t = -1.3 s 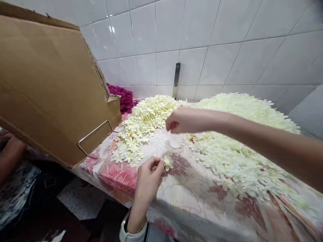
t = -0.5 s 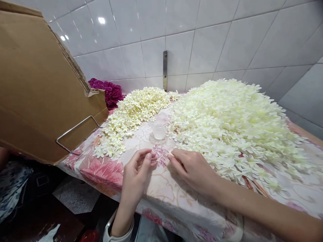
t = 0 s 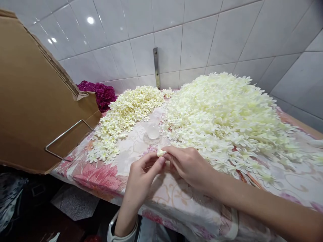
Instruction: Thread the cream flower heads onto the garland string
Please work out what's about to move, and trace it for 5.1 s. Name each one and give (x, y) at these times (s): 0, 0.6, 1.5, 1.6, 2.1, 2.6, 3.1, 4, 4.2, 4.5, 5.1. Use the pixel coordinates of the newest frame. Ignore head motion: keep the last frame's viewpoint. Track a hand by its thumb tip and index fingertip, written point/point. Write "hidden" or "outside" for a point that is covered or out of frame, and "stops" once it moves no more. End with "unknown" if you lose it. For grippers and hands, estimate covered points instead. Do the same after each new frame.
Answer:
small stack of cream flower heads: (161, 153) (158, 154) (154, 154) (154, 154) (159, 156) (163, 153) (157, 156) (159, 157) (162, 156) stops
left hand: (164, 158)/(166, 158) (161, 158)/(160, 160) (156, 153)/(154, 158) (155, 154)/(154, 159) (160, 157)/(159, 162) (159, 158)/(161, 160) (157, 157)/(159, 162) (159, 160)/(155, 155) (161, 162)/(161, 157) (162, 164)/(168, 154) (161, 161)/(159, 151)
right hand: (168, 157)/(162, 161) (166, 152)/(163, 153) (168, 147)/(179, 158) (169, 146)/(187, 152) (170, 146)/(170, 142) (169, 154)/(163, 161) (168, 156)/(161, 158) (169, 150)/(166, 155) (168, 152)/(164, 152) (164, 158)/(159, 155) (172, 143)/(178, 137)

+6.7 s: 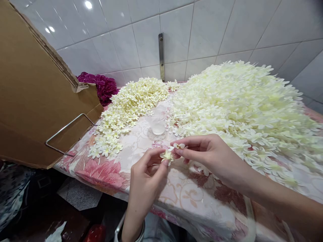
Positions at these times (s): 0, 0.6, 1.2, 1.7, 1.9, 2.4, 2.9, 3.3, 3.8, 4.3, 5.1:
right hand: (175, 151)/(174, 157) (179, 145)/(178, 154) (170, 158)/(174, 160) (176, 153)/(175, 162) (178, 150)/(178, 158) (172, 158)/(176, 163) (173, 158)/(173, 163) (183, 144)/(181, 145) (182, 145)/(179, 148) (176, 155)/(175, 164) (176, 154)/(176, 163)

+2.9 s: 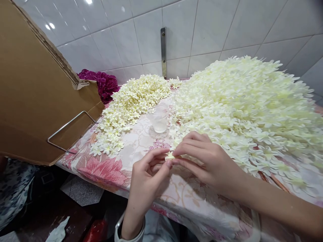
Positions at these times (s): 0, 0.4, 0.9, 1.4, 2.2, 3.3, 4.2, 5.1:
left hand: (173, 160)/(170, 152) (170, 158)/(168, 150) (171, 159)/(168, 150) (173, 160)/(170, 153) (173, 161)/(169, 152) (168, 159)/(171, 158) (166, 157)/(168, 157) (166, 156)/(167, 156)
right hand: (175, 157)/(175, 161) (186, 142)/(184, 144) (185, 143)/(182, 146) (178, 153)/(178, 163) (178, 153)/(178, 162) (173, 165)/(171, 163) (178, 152)/(180, 155) (188, 143)/(183, 145)

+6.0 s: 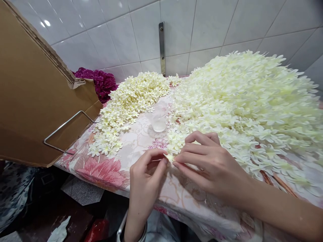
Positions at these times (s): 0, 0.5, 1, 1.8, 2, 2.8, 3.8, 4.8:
left hand: (165, 158)/(168, 156) (169, 159)/(169, 160) (169, 160)/(171, 161) (167, 157)/(168, 159) (166, 156)/(163, 155) (169, 160)/(173, 159) (158, 154)/(161, 148) (159, 157)/(165, 154)
right hand: (177, 158)/(179, 170) (175, 156)/(179, 166) (174, 160)/(175, 159) (175, 156)/(182, 163) (183, 144)/(181, 152) (173, 158)/(179, 165) (189, 137)/(188, 143) (201, 141)/(213, 152)

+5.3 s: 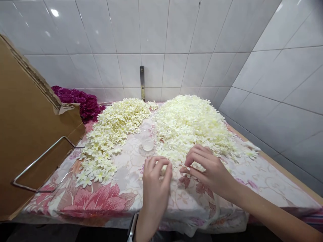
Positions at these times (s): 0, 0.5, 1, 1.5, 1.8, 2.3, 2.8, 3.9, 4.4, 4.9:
small stack of cream flower heads: hidden hidden hidden hidden hidden hidden hidden (141, 162) (140, 161) (150, 161)
left hand: (167, 163)/(172, 166) (137, 169)/(137, 162) (140, 169)/(139, 163) (140, 170)/(138, 164) (141, 169)/(139, 164) (141, 169)/(138, 164) (129, 168)/(131, 163) (141, 163)/(140, 158) (135, 163)/(137, 160) (146, 165)/(148, 155)
right hand: (183, 161)/(191, 169) (147, 176)/(144, 170) (182, 153)/(173, 146) (179, 141)/(170, 133) (185, 145)/(177, 137) (192, 178)/(178, 166) (186, 152)/(179, 147) (134, 143)/(132, 141) (148, 141)/(146, 148) (163, 167)/(150, 162)

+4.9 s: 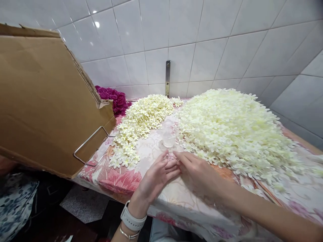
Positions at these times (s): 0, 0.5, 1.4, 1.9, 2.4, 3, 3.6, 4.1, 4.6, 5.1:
small stack of cream flower heads: (172, 156) (175, 158) (181, 163) (191, 173) (192, 174) (193, 173) (194, 174) (204, 172) (197, 173) (194, 172)
left hand: (168, 159)/(170, 150) (156, 155)/(154, 147) (188, 164)/(181, 158) (189, 174)/(188, 170) (192, 177)/(191, 171) (191, 175)/(191, 170) (191, 175)/(190, 167) (190, 170)/(190, 168) (195, 176)/(193, 171) (192, 175)/(189, 168)
right hand: (184, 164)/(171, 157) (187, 154)/(176, 147) (189, 168)/(182, 166) (194, 175)/(192, 181) (198, 175)/(197, 180) (199, 174)/(197, 177) (199, 177)/(198, 178) (206, 174)/(199, 177) (206, 178)/(198, 178) (199, 176)/(198, 176)

